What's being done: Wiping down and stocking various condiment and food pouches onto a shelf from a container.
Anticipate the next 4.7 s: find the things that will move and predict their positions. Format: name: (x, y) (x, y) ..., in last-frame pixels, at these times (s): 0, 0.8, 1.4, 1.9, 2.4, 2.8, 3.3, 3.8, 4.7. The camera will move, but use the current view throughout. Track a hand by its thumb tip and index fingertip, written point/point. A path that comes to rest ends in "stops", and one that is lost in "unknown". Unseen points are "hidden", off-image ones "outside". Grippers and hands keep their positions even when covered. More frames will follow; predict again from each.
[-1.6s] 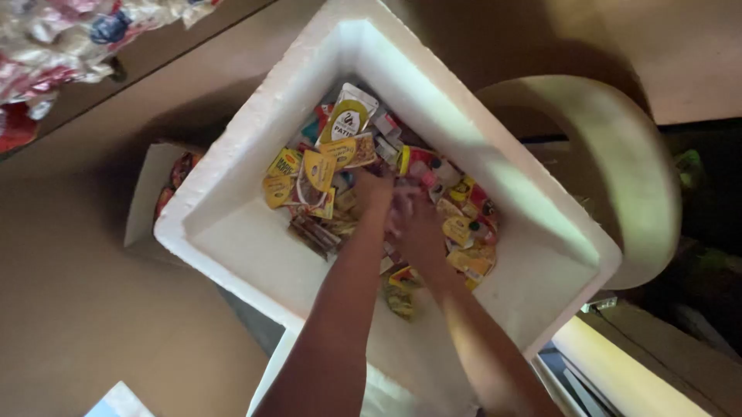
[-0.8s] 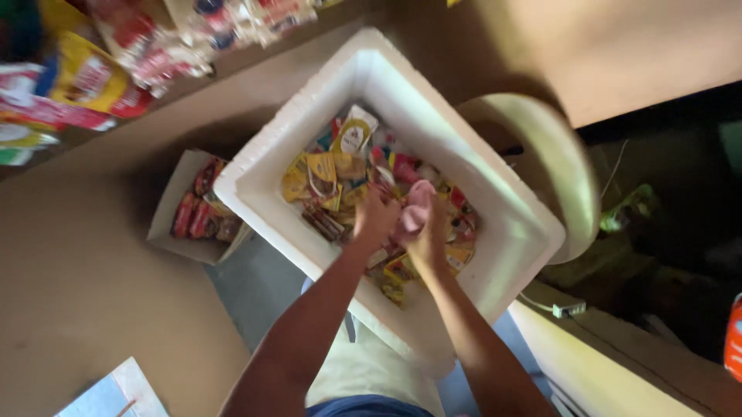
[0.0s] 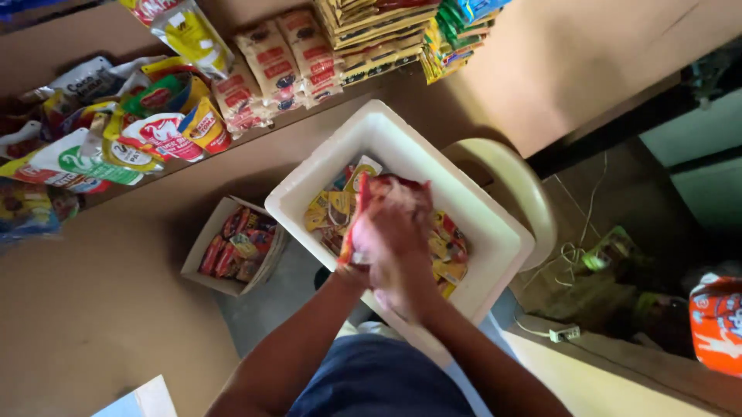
pink cloth: (380, 249) (442, 246) (429, 204) (425, 210) (410, 199) (403, 181) (376, 228) (352, 231) (352, 231)
dark red Extra Big noodle packet: (388, 206) (422, 190) (402, 236) (394, 226) (386, 222) (373, 199) (295, 162) (229, 86) outside
left hand: (360, 189)/(406, 191) (365, 191)/(354, 175) (411, 222)/(408, 202) (391, 212)/(392, 197) (382, 206)/(387, 188) (378, 188)/(377, 169) (259, 141)/(279, 127) (158, 70)/(189, 51) outside
right hand: (367, 255)/(361, 221) (454, 207)/(453, 192) (423, 191)/(429, 164) (425, 187)/(433, 157) (413, 177)/(415, 139) (401, 169)/(405, 131) (375, 189)/(381, 168) (279, 122)/(288, 86) outside

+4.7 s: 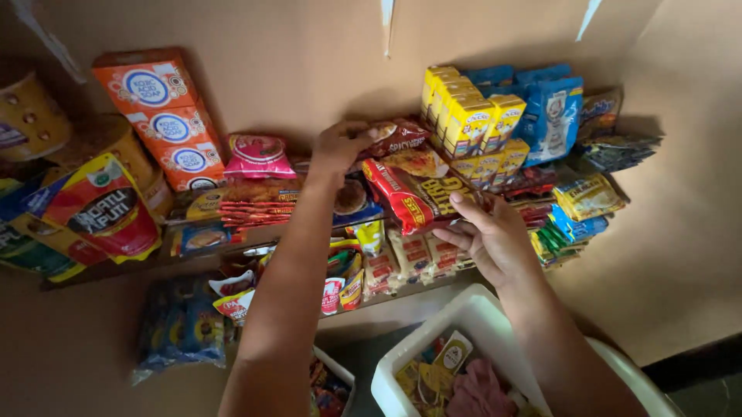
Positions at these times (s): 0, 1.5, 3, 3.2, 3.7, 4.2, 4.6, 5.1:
dark red Extra Big noodle packet: (422, 188) (406, 159) (394, 142) (394, 142) (394, 142) (384, 141) (387, 148) hidden
dark red spicy beef noodle packet: (392, 137) (398, 127) (315, 145) (322, 154) (337, 178) (345, 169) (336, 178) hidden
left hand: (371, 131)/(367, 126) (371, 129)/(362, 113) (294, 119)/(307, 122) (314, 138)/(291, 122) (342, 189)/(341, 162) (352, 209)/(348, 158) (360, 205)/(354, 156) (483, 325)/(480, 301)
right hand: (459, 199)/(459, 185) (423, 185)/(431, 155) (341, 169)/(333, 145) (344, 180)/(334, 158) (362, 215)/(347, 179) (402, 198)/(374, 135) (405, 201)/(388, 135) (496, 319)/(495, 277)

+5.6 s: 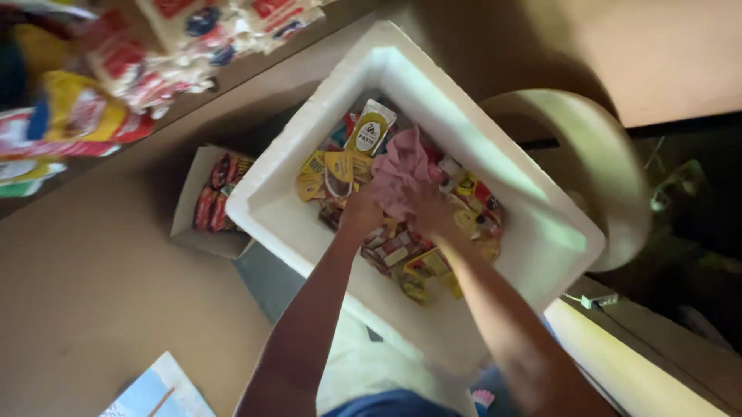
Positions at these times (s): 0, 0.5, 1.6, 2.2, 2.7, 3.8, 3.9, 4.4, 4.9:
pink cloth: (400, 174) (405, 189) (409, 203) (424, 195) (428, 203) (330, 329) (346, 321) (357, 343) (567, 324)
yellow and silver Patis pouch: (370, 131) (370, 131) (391, 170) (404, 167) (395, 206) (304, 139) (305, 140) (379, 229) (442, 178)
left hand: (382, 199)/(381, 183) (370, 154)/(344, 123) (371, 177)/(371, 171) (403, 189)/(393, 174) (406, 293)/(406, 249) (216, 363)/(225, 295) (225, 391)/(212, 307) (306, 399)/outside outside/(435, 383)
right hand: (410, 217)/(402, 183) (420, 211)/(431, 174) (401, 215)/(409, 191) (417, 200)/(412, 188) (422, 209)/(425, 200) outside/(262, 416) (305, 416)/(291, 393) outside/(371, 414) outside

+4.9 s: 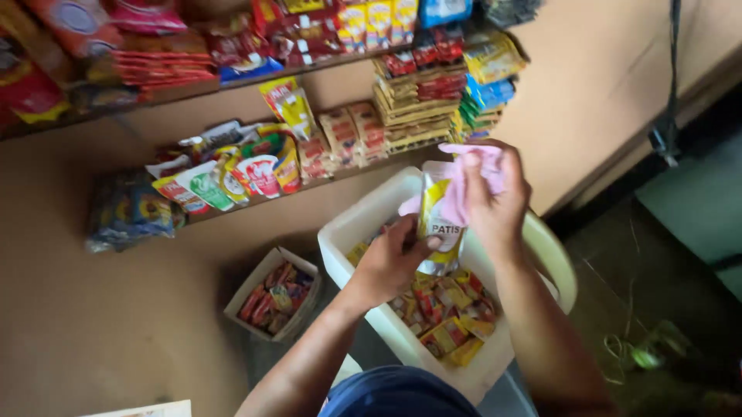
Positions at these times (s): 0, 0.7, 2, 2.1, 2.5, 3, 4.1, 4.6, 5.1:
pink cloth: (470, 183) (348, 90) outside outside outside outside outside outside outside
yellow and silver Patis pouch: (442, 220) outside outside outside outside outside outside outside outside
left hand: (436, 240)/(427, 225) (258, 42)/outside outside outside outside outside outside outside outside
right hand: (467, 154)/(471, 146) (318, 47)/(319, 38) outside outside outside outside outside outside outside

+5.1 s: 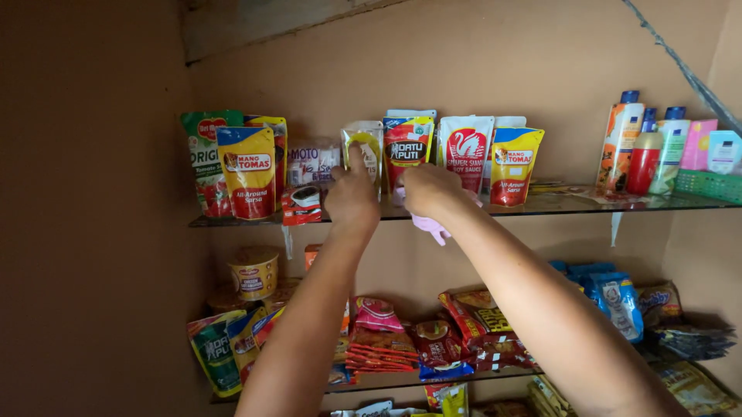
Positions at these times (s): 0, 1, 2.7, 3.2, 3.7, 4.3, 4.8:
pink cloth: (434, 222) (426, 219) (513, 338) outside outside outside outside
left hand: (362, 185)/(350, 146) (370, 186)/(349, 141) (508, 348)/(483, 310) outside outside outside outside
right hand: (416, 197)/(403, 187) (412, 200)/(406, 190) (502, 310)/(505, 308) outside outside outside outside

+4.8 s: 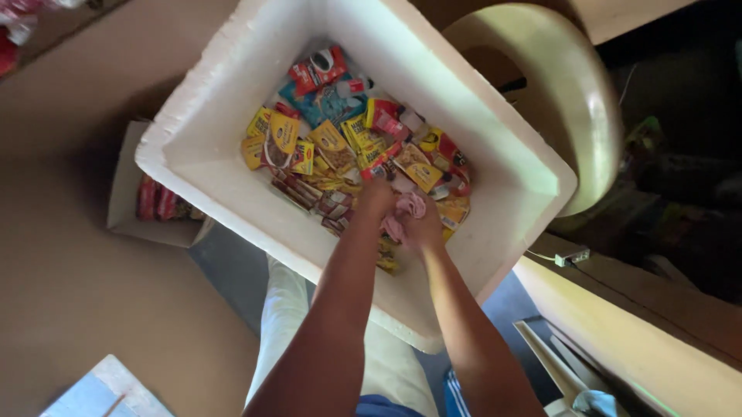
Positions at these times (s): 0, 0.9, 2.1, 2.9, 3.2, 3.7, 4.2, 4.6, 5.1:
pink cloth: (405, 214) (449, 241) (413, 185) (447, 259) (448, 252) outside (473, 342) outside (470, 222)
red and yellow banana ketchup pouch: (383, 166) (385, 242) (368, 301) (352, 326) (352, 340) (312, 299) (390, 356) outside (309, 385)
left hand: (397, 191)/(385, 187) (360, 258)/(344, 207) (338, 251)/(401, 227) (314, 313)/(364, 246) (352, 339)/(388, 270) (285, 249)/(337, 216) (377, 346)/(364, 280) (376, 372)/(365, 313) (222, 349)/(220, 269)
right hand: (396, 214)/(398, 212) (410, 232)/(433, 205) (403, 193)/(441, 145) (432, 273)/(425, 221) (430, 257)/(432, 224) outside (430, 312)/(445, 263) (359, 395)/outside (457, 198)/(470, 163)

